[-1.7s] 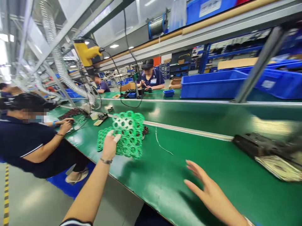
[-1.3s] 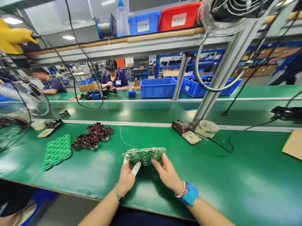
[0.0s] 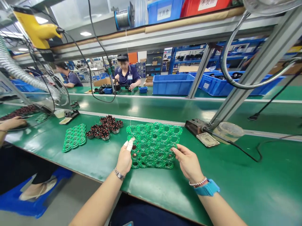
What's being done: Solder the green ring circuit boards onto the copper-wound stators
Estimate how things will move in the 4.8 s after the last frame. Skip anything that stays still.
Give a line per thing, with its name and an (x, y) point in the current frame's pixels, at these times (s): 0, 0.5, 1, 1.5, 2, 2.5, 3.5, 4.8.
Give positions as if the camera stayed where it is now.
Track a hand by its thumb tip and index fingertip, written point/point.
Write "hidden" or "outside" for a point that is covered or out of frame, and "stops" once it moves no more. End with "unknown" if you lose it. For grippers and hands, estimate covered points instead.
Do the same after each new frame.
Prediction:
stack of green ring circuit board panels: (156, 146) (160, 149) (162, 153) (156, 152) (167, 171) (170, 155) (162, 146) (166, 145)
left hand: (132, 138)/(134, 136) (115, 141)/(112, 140) (150, 150)/(149, 146) (143, 139)/(144, 139) (161, 157)/(159, 146) (164, 158)/(162, 146) (163, 139)/(161, 142) (158, 132)/(162, 136)
right hand: (172, 147)/(172, 146) (170, 150)/(170, 148) (172, 150)/(171, 147) (184, 153)/(177, 153) (163, 150)/(157, 145) (177, 156)/(173, 157) (168, 148)/(167, 147) (168, 145)/(168, 142)

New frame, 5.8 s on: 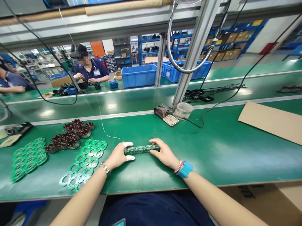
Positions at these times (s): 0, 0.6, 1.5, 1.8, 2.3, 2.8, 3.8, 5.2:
stack of green ring circuit board panels: (141, 149) (142, 147) (140, 138) (140, 139) (140, 130) (137, 133) (134, 139) (147, 133)
left hand: (134, 155)/(134, 144) (148, 147)/(144, 148) (145, 137)/(142, 137) (146, 134)/(141, 138) (151, 127)/(146, 128) (145, 131)/(140, 128) (146, 134)/(142, 129) (149, 136)/(149, 133)
right hand: (152, 148)/(149, 143) (153, 145)/(151, 144) (148, 136)/(148, 133) (147, 134)/(147, 130) (153, 123)/(152, 118) (143, 130)/(143, 126) (141, 138)/(139, 134) (164, 125)/(163, 123)

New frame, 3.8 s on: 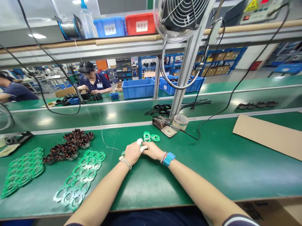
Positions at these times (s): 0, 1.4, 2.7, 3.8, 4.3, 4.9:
stack of green ring circuit board panels: (133, 151) (146, 144) hidden hidden hidden hidden
second stack of green ring circuit board panels: (81, 178) (81, 178) (81, 178) (104, 175) (123, 156) (120, 157)
left hand: (145, 145)/(141, 140) (148, 147)/(148, 144) (145, 139)/(142, 132) (98, 163)/(100, 162) (112, 158)/(113, 151) (121, 159)/(123, 156)
right hand: (139, 150)/(138, 146) (162, 137)/(162, 134) (151, 139)/(151, 136) (117, 168)/(116, 162) (132, 155)/(130, 153) (128, 156)/(125, 154)

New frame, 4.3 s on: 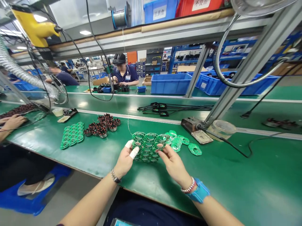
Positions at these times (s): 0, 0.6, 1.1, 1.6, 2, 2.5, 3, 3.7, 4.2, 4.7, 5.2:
second stack of green ring circuit board panels: (149, 147) (146, 147) (149, 140) (148, 144) (149, 143) (152, 147) (156, 141) (159, 163) (161, 161) (160, 160) (158, 161)
left hand: (139, 146)/(139, 140) (147, 149)/(148, 147) (146, 143)/(147, 142) (145, 137)/(147, 141) (147, 139)/(148, 139) (141, 128)/(148, 133) (160, 147)/(158, 149) (149, 161)/(148, 159) (155, 161)/(154, 159) (154, 159)/(153, 157) (154, 160)/(152, 157)
right hand: (158, 149)/(156, 147) (153, 149)/(150, 146) (155, 141)/(153, 147) (150, 142)/(153, 145) (150, 142)/(156, 150) (153, 139)/(153, 141) (163, 159)/(167, 140) (171, 168)/(168, 162) (182, 158)/(179, 156) (176, 155)/(173, 146) (167, 159)/(166, 159)

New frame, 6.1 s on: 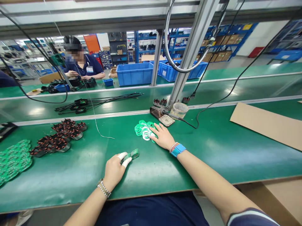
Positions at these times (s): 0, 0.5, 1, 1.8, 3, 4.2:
second stack of green ring circuit board panels: (129, 157) (128, 157) (129, 157) (130, 152) (142, 145) hidden
bunch of copper-wound stators: hidden (153, 103) (153, 103) (153, 103) (153, 103) (126, 101)
left hand: (129, 157)/(128, 154) (128, 156)/(128, 154) (126, 157)/(128, 153) (133, 151)/(134, 149) (143, 145)/(144, 144) (127, 111)/(125, 106)
right hand: (149, 136)/(149, 128) (137, 146)/(135, 136) (131, 156)/(132, 154) (163, 129)/(162, 129) (147, 144)/(147, 144) (161, 132)/(159, 122)

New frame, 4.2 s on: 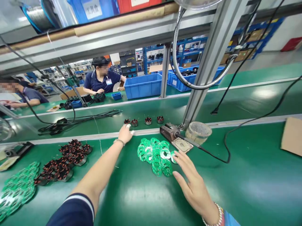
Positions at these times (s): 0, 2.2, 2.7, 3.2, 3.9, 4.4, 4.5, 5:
soldering iron: (185, 139) (185, 139) (185, 139) (223, 145) (194, 170) (177, 172) (177, 167) (166, 194)
bunch of copper-wound stators: (131, 122) (83, 200) (61, 183) hidden hidden hidden hidden hidden
copper-wound stator: hidden hidden hidden (73, 184) (101, 200) stops
green ring circuit board: hidden hidden hidden hidden hidden (168, 173) (167, 173) (153, 211)
left hand: (134, 131)/(131, 125) (96, 191)/(108, 182) (67, 180)/(79, 167) (73, 190)/(73, 179) (102, 212)/(100, 195) (96, 221)/(97, 192) (98, 219)/(99, 187) (102, 209)/(103, 178)

